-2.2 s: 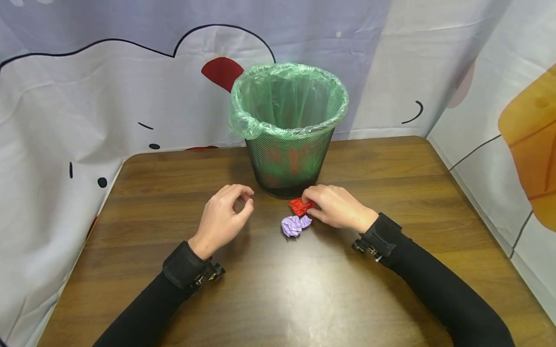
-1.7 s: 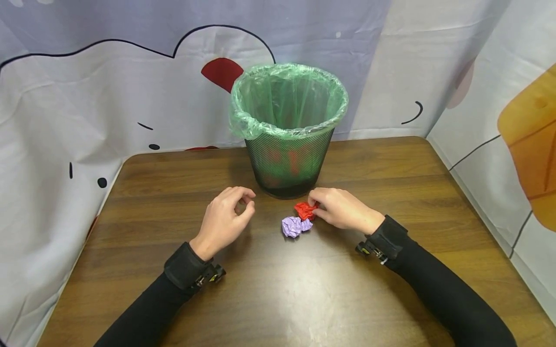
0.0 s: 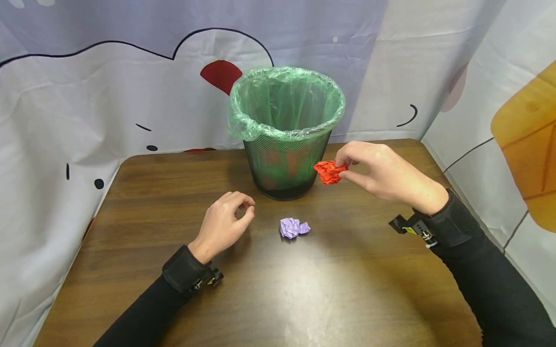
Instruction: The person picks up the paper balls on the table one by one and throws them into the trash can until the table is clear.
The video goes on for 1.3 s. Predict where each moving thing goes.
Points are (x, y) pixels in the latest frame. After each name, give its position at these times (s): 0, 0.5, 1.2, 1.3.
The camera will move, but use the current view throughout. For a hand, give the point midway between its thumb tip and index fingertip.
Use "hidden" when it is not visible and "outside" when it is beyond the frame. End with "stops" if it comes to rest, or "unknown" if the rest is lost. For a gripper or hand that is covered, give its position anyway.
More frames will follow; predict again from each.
red crumpled paper ball: (329, 173) (336, 140) (329, 100) (328, 97)
right hand: (336, 174) (343, 141) (339, 102) (337, 99)

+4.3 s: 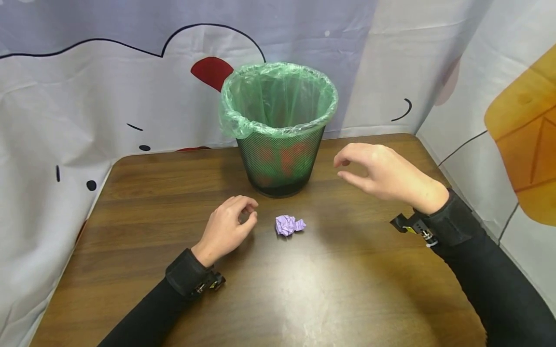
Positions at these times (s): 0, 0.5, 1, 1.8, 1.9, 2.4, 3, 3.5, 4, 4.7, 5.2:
purple crumpled paper ball: (288, 226) (288, 226) (288, 226) (290, 225) (290, 226) (288, 227) (280, 201) (272, 182) (266, 163) (250, 116) (241, 88)
left hand: (253, 210) (259, 211) (272, 213) (288, 223) (287, 224) (286, 225) (278, 203) (271, 185) (265, 164) (249, 118) (241, 91)
right hand: (334, 172) (330, 191) (327, 200) (327, 204) stops

